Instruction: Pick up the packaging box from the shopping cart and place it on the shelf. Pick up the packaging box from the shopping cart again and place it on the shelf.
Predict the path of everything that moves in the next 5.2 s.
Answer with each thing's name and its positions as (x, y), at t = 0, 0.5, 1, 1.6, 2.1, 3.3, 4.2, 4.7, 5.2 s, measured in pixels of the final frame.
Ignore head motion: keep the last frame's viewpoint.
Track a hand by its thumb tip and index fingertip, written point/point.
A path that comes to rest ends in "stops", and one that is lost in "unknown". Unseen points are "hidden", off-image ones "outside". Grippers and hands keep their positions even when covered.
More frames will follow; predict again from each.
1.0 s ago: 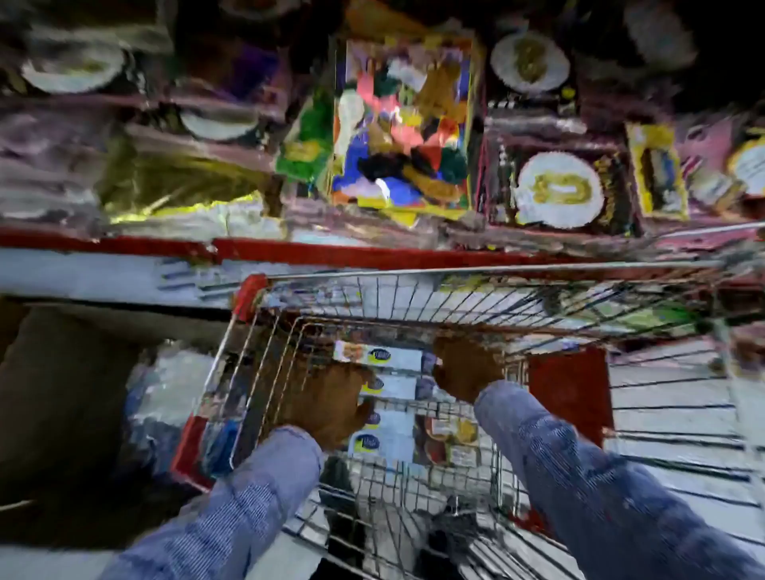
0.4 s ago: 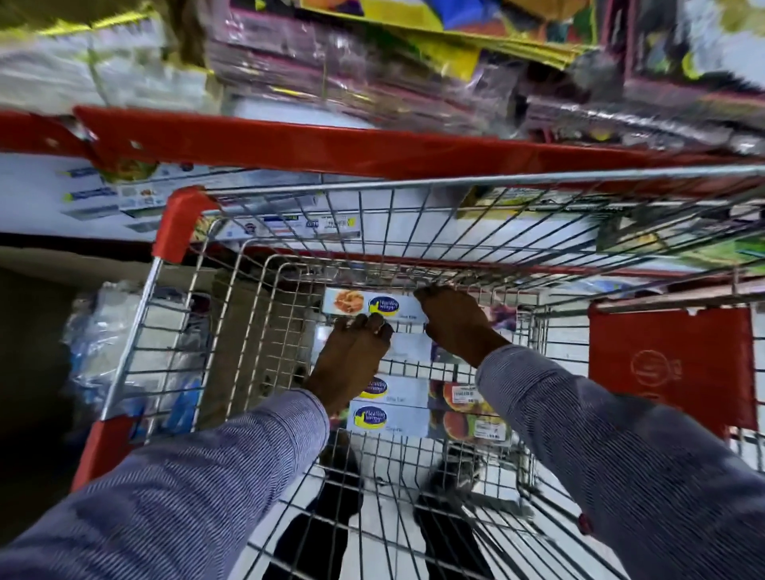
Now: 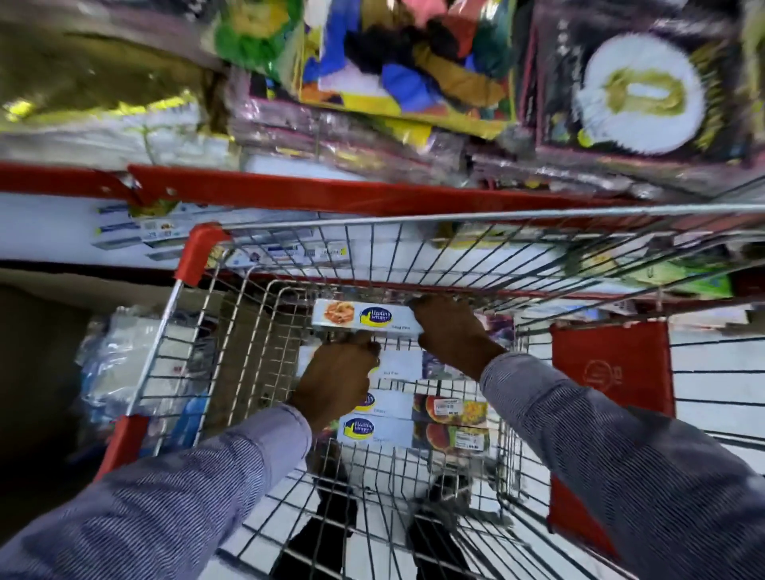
light blue cling film box with orange food picture: (412, 321) (538, 120) hidden hidden hidden hidden hidden hidden hidden
light blue cling film box with fruit pictures: (402, 365) (537, 294) hidden hidden hidden hidden hidden hidden hidden
light blue cling film box with fruit pictures: (400, 405) (400, 405) (400, 405) (400, 405) (400, 405) (400, 405) (400, 405) (397, 399) (415, 373)
left hand: (353, 375)/(367, 360) (399, 366)/(408, 201) unknown
right hand: (430, 330)/(416, 300) (599, 148)/(557, 51) unknown

